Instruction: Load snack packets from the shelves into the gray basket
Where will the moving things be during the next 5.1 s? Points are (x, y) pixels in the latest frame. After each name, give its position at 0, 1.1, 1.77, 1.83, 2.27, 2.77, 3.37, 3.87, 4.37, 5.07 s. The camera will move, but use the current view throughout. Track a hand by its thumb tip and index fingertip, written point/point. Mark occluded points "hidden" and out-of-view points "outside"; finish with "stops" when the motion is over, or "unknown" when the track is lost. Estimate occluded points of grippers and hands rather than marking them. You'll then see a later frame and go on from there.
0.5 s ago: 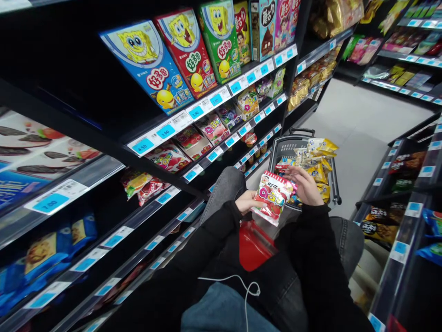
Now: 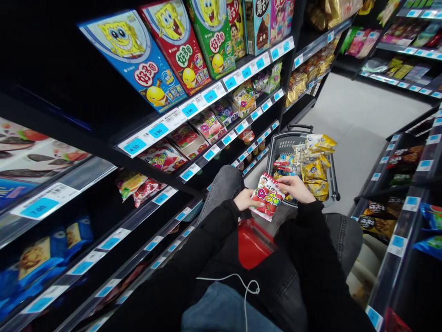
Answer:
red and white candy packet: (267, 196) (279, 164) (279, 164) (279, 164) (279, 164) (279, 164) (279, 164) (279, 164) hidden hidden
red and white candy packet: hidden hidden hidden hidden (215, 158) (253, 182) (253, 188) (249, 171) (255, 187) (259, 177)
left hand: (265, 208)/(265, 201) (226, 166)/(228, 160) unknown
right hand: (276, 186)/(273, 185) (284, 185)/(284, 184) (285, 189)/(287, 187) (283, 190)/(286, 188) (252, 180)/(245, 185) (267, 181)/(266, 163) (258, 192)/(258, 187) (257, 179)/(256, 173) (264, 178)/(266, 167) (267, 178)/(267, 169)

